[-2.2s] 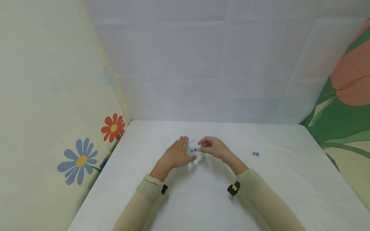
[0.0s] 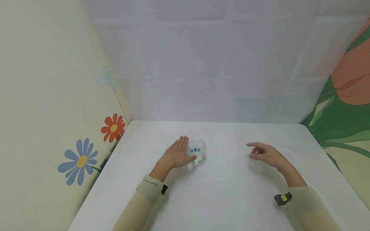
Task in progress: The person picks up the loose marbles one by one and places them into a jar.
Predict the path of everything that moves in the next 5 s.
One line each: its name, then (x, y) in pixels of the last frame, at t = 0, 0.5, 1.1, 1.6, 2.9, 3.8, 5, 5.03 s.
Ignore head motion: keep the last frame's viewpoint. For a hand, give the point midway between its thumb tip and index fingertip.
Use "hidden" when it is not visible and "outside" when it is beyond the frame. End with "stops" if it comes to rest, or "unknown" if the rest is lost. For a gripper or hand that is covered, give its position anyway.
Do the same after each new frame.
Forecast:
blue glass marble: (258, 154) (258, 154) (258, 154) (258, 154) (260, 151) (250, 148) (229, 144) (229, 144)
right hand: (241, 150) (250, 148) (253, 152) (252, 153) (253, 152) (242, 149) (222, 145) (222, 145)

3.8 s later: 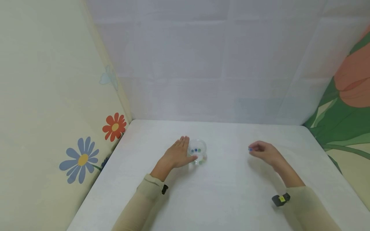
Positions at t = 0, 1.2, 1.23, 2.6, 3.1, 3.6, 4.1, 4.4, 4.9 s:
blue glass marble: (250, 149) (230, 145) (229, 145) (206, 144) (201, 144) (202, 148) (202, 151) stops
right hand: (243, 150) (223, 146) (222, 145) (199, 145) (195, 146) (195, 146) (201, 144) (209, 144) (224, 146)

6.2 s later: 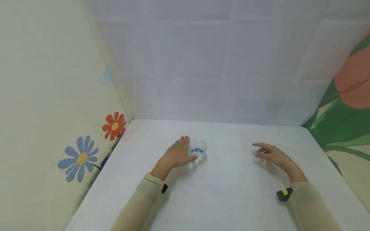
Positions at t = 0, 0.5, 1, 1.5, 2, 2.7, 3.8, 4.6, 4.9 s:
brownish glass marble: (255, 155) (255, 155) (255, 155) (255, 154) (256, 154) (252, 151) (241, 148) (230, 145) (224, 144)
right hand: (248, 150) (251, 153) (250, 155) (250, 155) (251, 155) (244, 151) (234, 148) (223, 147) (217, 146)

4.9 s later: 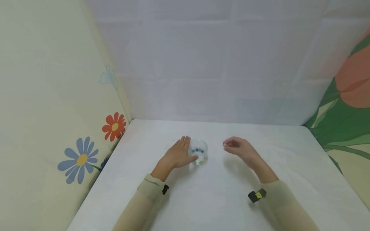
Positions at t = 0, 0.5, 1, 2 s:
brownish glass marble: (224, 144) (217, 143) (211, 143) (203, 143)
right hand: (217, 146) (210, 145) (204, 145) (196, 145)

